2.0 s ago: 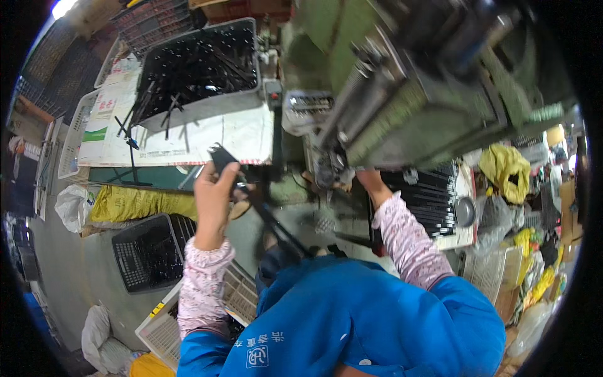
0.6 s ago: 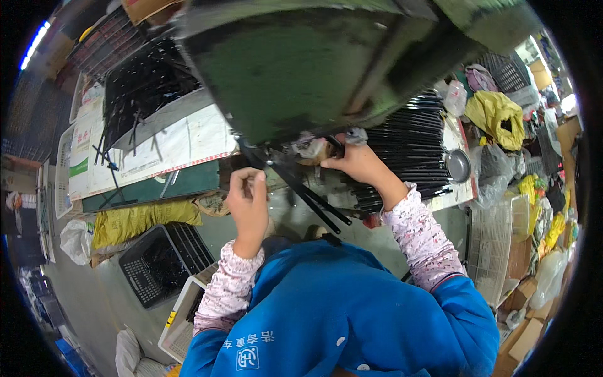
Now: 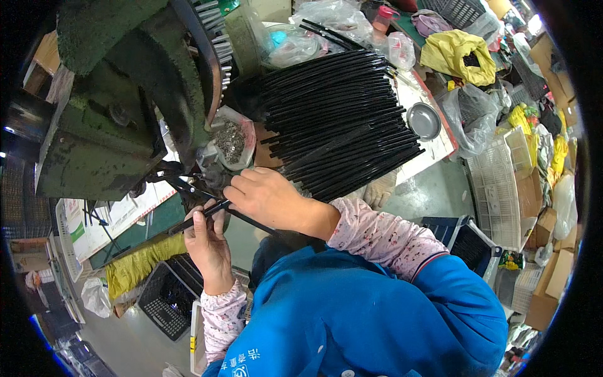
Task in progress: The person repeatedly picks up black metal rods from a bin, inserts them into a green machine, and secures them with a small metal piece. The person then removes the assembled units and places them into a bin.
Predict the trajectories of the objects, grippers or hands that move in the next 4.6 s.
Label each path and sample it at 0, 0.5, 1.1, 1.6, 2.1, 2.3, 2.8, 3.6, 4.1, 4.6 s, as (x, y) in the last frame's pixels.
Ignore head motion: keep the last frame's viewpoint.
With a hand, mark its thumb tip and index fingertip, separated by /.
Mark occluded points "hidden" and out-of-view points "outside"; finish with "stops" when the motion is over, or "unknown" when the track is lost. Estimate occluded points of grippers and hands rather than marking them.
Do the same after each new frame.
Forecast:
black hinged metal strip assembly: (203, 195) (203, 195) (211, 200) (210, 196) (201, 188) (181, 197) (149, 217) (130, 212) (135, 213) (138, 214)
black metal rod: (226, 203) (206, 204) (228, 166) (230, 169) (235, 172) (206, 180) (192, 207) (173, 193) stops
left hand: (195, 213)/(202, 206) (174, 209)/(191, 208) (249, 197)/(259, 191) (250, 192)/(262, 186) (249, 181)/(261, 177) (226, 188)/(235, 186) (187, 213)/(193, 204) (162, 204)/(169, 193) (166, 203)/(173, 193) (169, 203)/(174, 192)
right hand: (239, 202)/(235, 195) (217, 203)/(213, 194) (230, 174)/(224, 167) (232, 173)/(228, 164) (231, 175)/(235, 166) (243, 163)/(244, 154) (266, 148)/(265, 140) (254, 141)/(248, 126) (220, 176)/(208, 165) (224, 182)/(221, 168)

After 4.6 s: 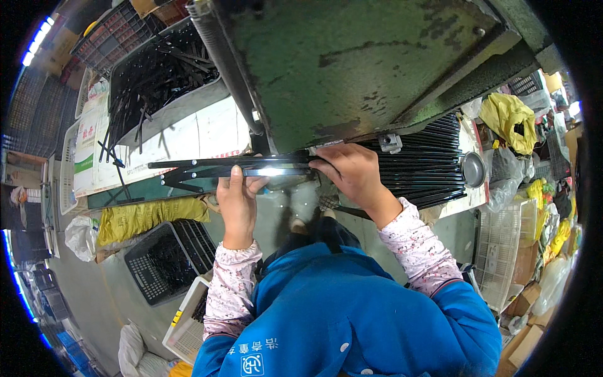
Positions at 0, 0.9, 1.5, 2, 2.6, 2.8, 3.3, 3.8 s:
left hand: (234, 167)/(241, 157) (233, 168)/(238, 154) (234, 168)/(243, 158) (234, 170)/(243, 164) (233, 172)/(240, 165) (233, 173)/(239, 164) (234, 170)/(239, 158) (233, 169)/(241, 170)
right hand: (317, 167)/(319, 152) (336, 129)/(338, 126) (312, 146)/(304, 142) (317, 145)/(314, 132) (331, 130)/(326, 122) (333, 135)/(328, 126) (311, 148)/(303, 134) (319, 160)/(323, 138)

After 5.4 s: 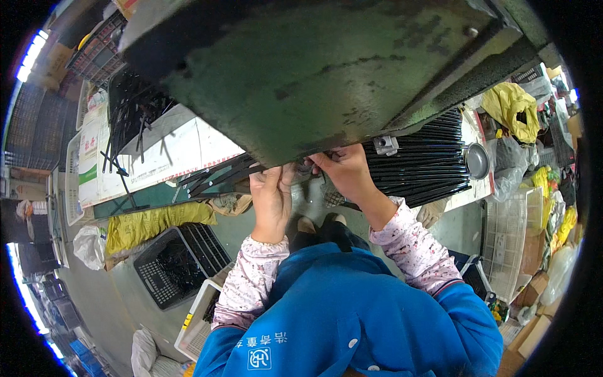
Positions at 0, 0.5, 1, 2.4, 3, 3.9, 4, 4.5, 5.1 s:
black hinged metal strip assembly: (240, 172) (246, 170) (241, 167) (240, 174) (242, 186) (298, 177) (299, 178) (284, 182) (275, 176)
black metal rod: (236, 158) (250, 159) (241, 156) hidden hidden (250, 120) (248, 118) (243, 153) (243, 176)
black metal rod: hidden hidden (387, 159) (274, 160) (270, 174) (239, 92) (233, 90) (250, 143) (249, 149)
left hand: (274, 160)/(271, 154) (270, 165)/(275, 161) (318, 185)/(321, 184) (248, 168)/(248, 163) (257, 174)/(255, 181) (273, 125)/(263, 110) (280, 131)/(267, 114) (249, 140)/(250, 136) (266, 168)/(261, 160)
right hand: (310, 154)/(309, 148) (352, 178)/(354, 174) (339, 160)/(338, 156) (322, 163)/(323, 156) (349, 146)/(347, 135) (317, 167)/(316, 159) (318, 166)/(318, 158) (310, 155)/(308, 138) (325, 163)/(323, 151)

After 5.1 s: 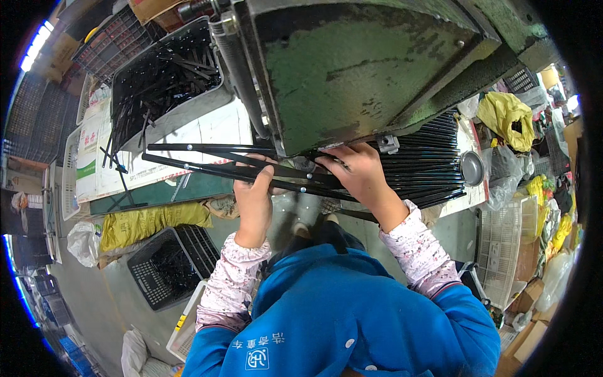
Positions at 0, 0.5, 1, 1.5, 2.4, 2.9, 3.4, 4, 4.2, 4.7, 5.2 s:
black hinged metal strip assembly: (281, 172) (270, 170) (232, 189) (188, 183) stops
black metal rod: (245, 176) (256, 163) hidden hidden hidden hidden hidden hidden hidden hidden hidden
black hinged metal strip assembly: hidden hidden hidden hidden (159, 169) (262, 204) (307, 181) (309, 186) (317, 185) (330, 199) (330, 199)
black metal rod: hidden hidden hidden hidden hidden hidden hidden hidden hidden (407, 146) (358, 160)
left hand: (268, 168)/(264, 160) (279, 156)/(287, 159) (228, 177)/(233, 184) (160, 121)/(162, 132) (169, 177)/(172, 167) (248, 178)/(250, 174) (282, 146)/(278, 161) (276, 149)/(277, 161) (274, 153)/(271, 162) (237, 164)/(232, 162) (297, 179)/(293, 171)
right hand: (325, 165)/(324, 153) (356, 136)/(349, 127) (339, 137)/(343, 119) (346, 142)/(350, 135) (294, 222)/(292, 212) (301, 232)/(297, 226) (333, 185)/(333, 177) (318, 153)/(319, 145) (308, 162)/(304, 151) (391, 150)/(390, 147) (328, 181)/(322, 168)

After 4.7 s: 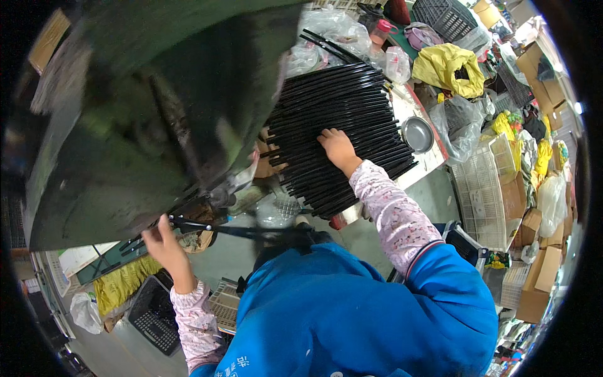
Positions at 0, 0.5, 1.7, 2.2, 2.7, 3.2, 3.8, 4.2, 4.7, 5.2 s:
black hinged metal strip assembly: (231, 231) (231, 231) (228, 218) (219, 209) (160, 234) (156, 228) (161, 227) (159, 226) (157, 231) (173, 219)
black metal rod: (337, 135) (270, 177) (232, 187) (239, 193) (173, 220) (176, 211) (177, 210) (169, 199) (164, 204) (179, 203)
left hand: (163, 216)/(160, 215) (211, 217)/(208, 210) (268, 214)/(282, 215) (261, 198)/(275, 193) (180, 226)/(187, 216) (166, 219)/(173, 211) (167, 218)/(179, 217) (166, 217)/(176, 213) (166, 221)/(173, 210) (195, 214)/(193, 206)
right hand: (321, 144)/(320, 142) (246, 207)/(235, 197) (233, 196)/(228, 186) (246, 196)/(246, 183) (251, 160)/(247, 155) (250, 169)/(237, 157) (236, 192)/(212, 186) (255, 171)/(241, 158) (252, 176)/(246, 166) (264, 150)/(261, 145)

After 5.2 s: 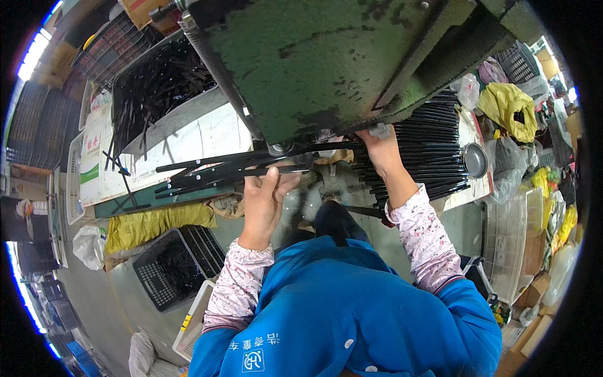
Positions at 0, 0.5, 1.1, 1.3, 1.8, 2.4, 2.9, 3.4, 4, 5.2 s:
black hinged metal strip assembly: (247, 167) (239, 159) (242, 159) (234, 160) (234, 160) (223, 171) (237, 179) (259, 198) (310, 186) (280, 165)
black metal rod: (256, 154) (253, 142) (244, 148) (236, 150) (236, 150) hidden hidden (240, 184) (301, 190) (244, 162)
black metal rod: hidden hidden (407, 187) (405, 185) (290, 180) (289, 151) (276, 162) (260, 174) (322, 179) (251, 145)
left hand: (273, 168)/(270, 161) (270, 151)/(268, 143) (261, 161)/(268, 157) (298, 190)/(301, 186) (251, 185)/(261, 184) (277, 162)/(280, 151) (260, 164)/(258, 171) (252, 164)/(262, 164) (251, 125)/(260, 112) (263, 155)/(252, 141)
right hand: (355, 129)/(352, 123) (320, 150)/(320, 143) (368, 186)/(370, 182) (360, 188)/(360, 185) (352, 176)/(357, 158) (318, 150)/(319, 137) (328, 137)/(331, 128) (327, 134)/(328, 131) (327, 143)/(325, 136) (311, 156)/(310, 140)

